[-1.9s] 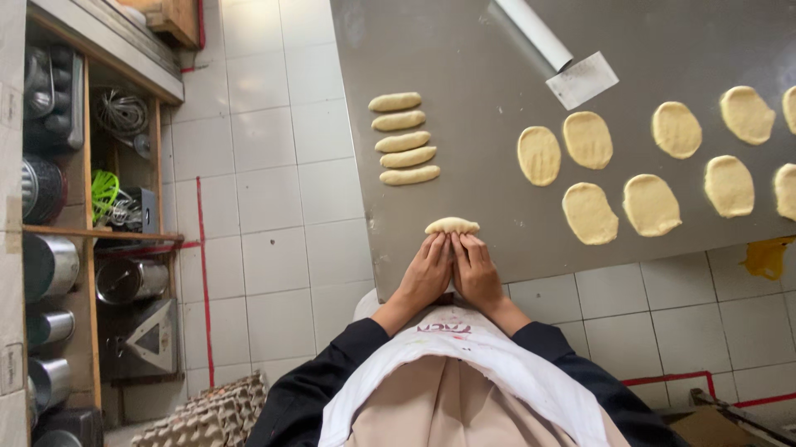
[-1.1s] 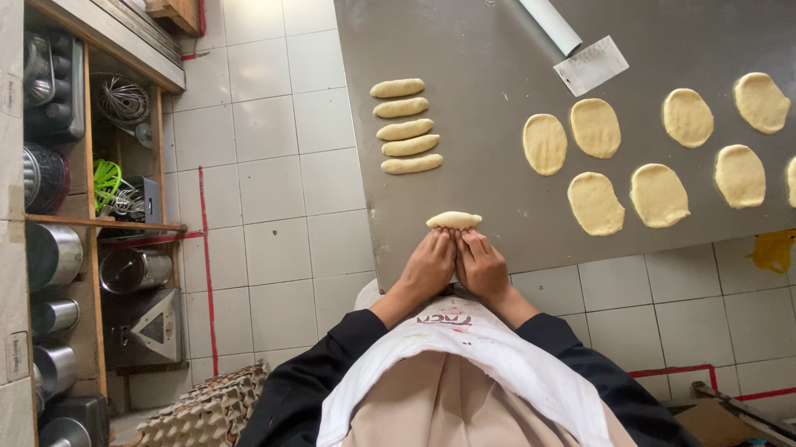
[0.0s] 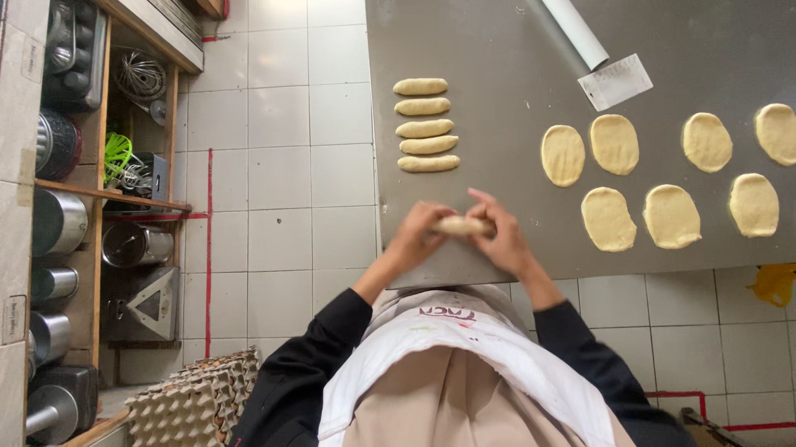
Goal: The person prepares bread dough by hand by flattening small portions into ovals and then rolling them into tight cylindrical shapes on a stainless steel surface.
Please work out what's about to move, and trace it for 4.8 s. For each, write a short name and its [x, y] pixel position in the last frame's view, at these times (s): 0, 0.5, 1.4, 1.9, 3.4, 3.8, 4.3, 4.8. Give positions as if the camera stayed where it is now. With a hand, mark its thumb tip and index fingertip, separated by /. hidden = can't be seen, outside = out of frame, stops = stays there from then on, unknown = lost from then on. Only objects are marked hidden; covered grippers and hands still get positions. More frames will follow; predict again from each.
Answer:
pale dough piece: [461, 226] [432, 185] [448, 205] [444, 222] [444, 186] [432, 180] stops
pale dough piece: [608, 219] [608, 219] [608, 219] [608, 219] [608, 219] [608, 219] [621, 212] [631, 238]
left hand: [448, 235]/[452, 214] [411, 189]/[406, 178] [427, 211]/[424, 196] [434, 234]/[439, 209] [428, 193]/[425, 183] [602, 210]/[615, 184] [627, 199]/[630, 187] [637, 238]/[653, 223]
right hand: [466, 235]/[467, 205] [450, 182]/[462, 171] [461, 218]/[464, 197] [448, 233]/[443, 210] [477, 191]/[480, 181] [647, 224]/[651, 215] [664, 223]/[677, 205] [633, 246]/[633, 232]

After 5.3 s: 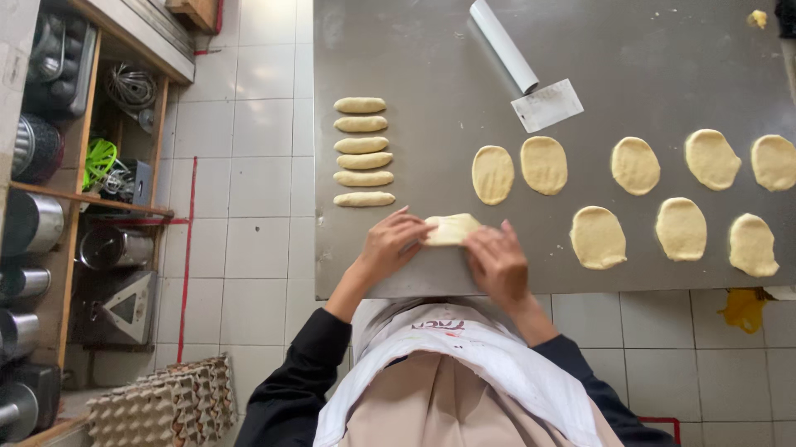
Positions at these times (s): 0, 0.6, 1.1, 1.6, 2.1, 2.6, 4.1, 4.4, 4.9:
pale dough piece: [449, 230] [446, 236] [445, 248] [447, 242] [445, 242] hidden [446, 252] [445, 256] [451, 261]
left hand: [422, 246]/[432, 224] [443, 243]/[440, 222] [423, 257]/[414, 241] [444, 262]/[435, 239] [447, 265]/[444, 242] [446, 263]/[443, 236] [442, 282]/[433, 257] [439, 287]/[439, 264] [446, 273]/[431, 244]
right hand: [473, 250]/[468, 240] [450, 233]/[447, 224] [479, 248]/[488, 229] [451, 263]/[455, 241] [453, 257]/[454, 238] [451, 256]/[451, 233] [452, 278]/[458, 259] [452, 281]/[452, 261] [457, 276]/[470, 253]

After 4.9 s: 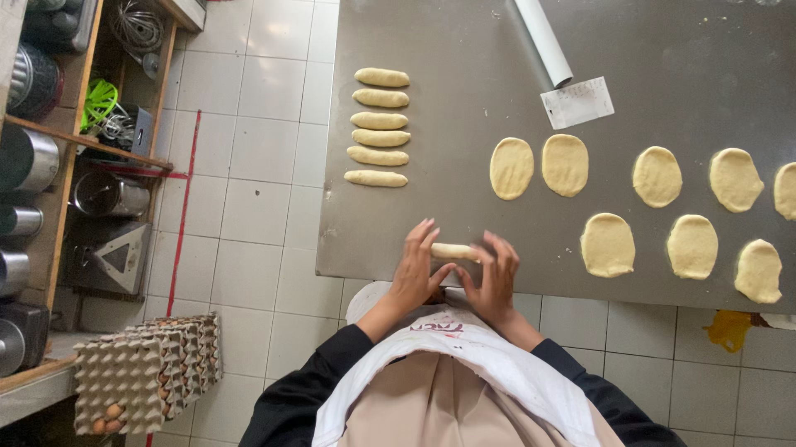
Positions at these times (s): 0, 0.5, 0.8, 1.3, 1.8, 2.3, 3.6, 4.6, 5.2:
pale dough piece: [454, 252] [450, 258] [445, 237] [446, 242] [465, 255] [459, 253] [440, 237] [364, 201] [364, 201]
left hand: [447, 264]/[436, 233] [437, 266]/[442, 238] [425, 246]/[423, 222] [436, 249]/[436, 227] [455, 257]/[457, 241] [447, 258]/[450, 237] [413, 247]/[417, 228] [435, 166]/[427, 146] [514, 167]/[517, 157]
right hand: [459, 268]/[475, 247] [453, 266]/[454, 234] [458, 255]/[474, 221] [451, 252]/[454, 225] [477, 264]/[482, 251] [455, 261]/[459, 246] [458, 250]/[455, 232] [462, 174]/[473, 160] [559, 195]/[567, 183]

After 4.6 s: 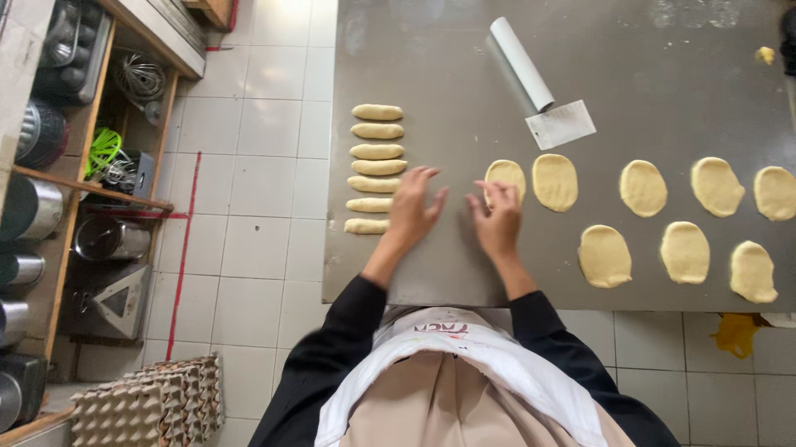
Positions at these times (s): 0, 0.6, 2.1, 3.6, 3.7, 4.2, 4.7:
pale dough piece: [504, 183] [515, 199] [481, 250] [474, 250] [475, 252] [476, 258] [474, 263]
left hand: [442, 190]/[434, 171] [516, 186]/[518, 176] [472, 243]/[467, 215] [470, 275]/[459, 246] [470, 270]/[458, 239] [471, 283]/[466, 257] [469, 300]/[468, 275]
right hand: [469, 196]/[479, 182] [563, 211]/[570, 199] [498, 248]/[500, 228] [477, 271]/[486, 252] [477, 269]/[488, 248] [475, 277]/[483, 256] [478, 291]/[477, 270]

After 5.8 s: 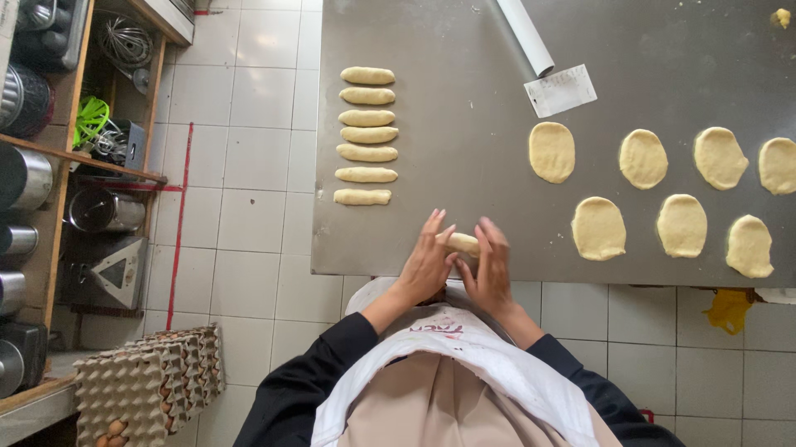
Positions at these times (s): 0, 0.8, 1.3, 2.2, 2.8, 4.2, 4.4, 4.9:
pale dough piece: [461, 243] [453, 238] [452, 242] [356, 223] [357, 218] [376, 216] stops
pale dough piece: [598, 228] [598, 228] [598, 228] [598, 228] [598, 228] [634, 243] [637, 251] [532, 223]
left hand: [450, 257]/[449, 228] [441, 245]/[443, 218] [445, 246]/[444, 230] [336, 227]/[330, 216] [348, 223]/[348, 210] [629, 250]/[637, 242] [647, 258]/[665, 245] [505, 249]/[504, 237]
right hand: [463, 262]/[477, 233] [457, 248]/[463, 220] [454, 252]/[461, 225] [368, 229]/[374, 217] [423, 221]/[417, 212] [612, 257]/[639, 224] [622, 260]/[630, 247] [576, 250]/[571, 240]

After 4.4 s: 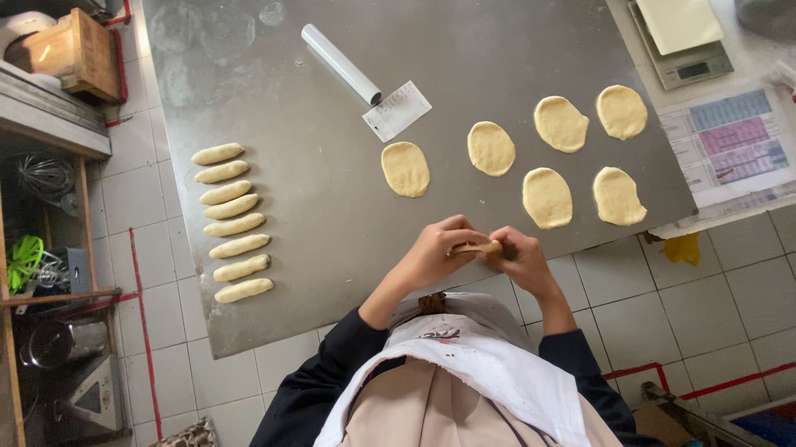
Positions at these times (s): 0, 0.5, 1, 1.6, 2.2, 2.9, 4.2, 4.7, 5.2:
pale dough piece: [478, 248] [380, 250] [384, 248] [382, 256] [380, 254] [383, 254] [387, 260] [387, 266] [397, 279]
left hand: [478, 256]/[487, 239] [363, 281]/[357, 271] [387, 248]/[379, 233] [357, 255]/[344, 244] [389, 271]/[379, 254] [395, 282]/[384, 262] [391, 291]/[382, 268] [382, 285]/[363, 270] [402, 291]/[387, 263]
right hand: [481, 257]/[484, 242] [432, 262]/[421, 255] [389, 246]/[382, 233] [405, 242]/[406, 230] [394, 271]/[397, 254] [397, 278]/[393, 258] [398, 282]/[391, 265] [401, 281]/[404, 253] [403, 296]/[396, 253]

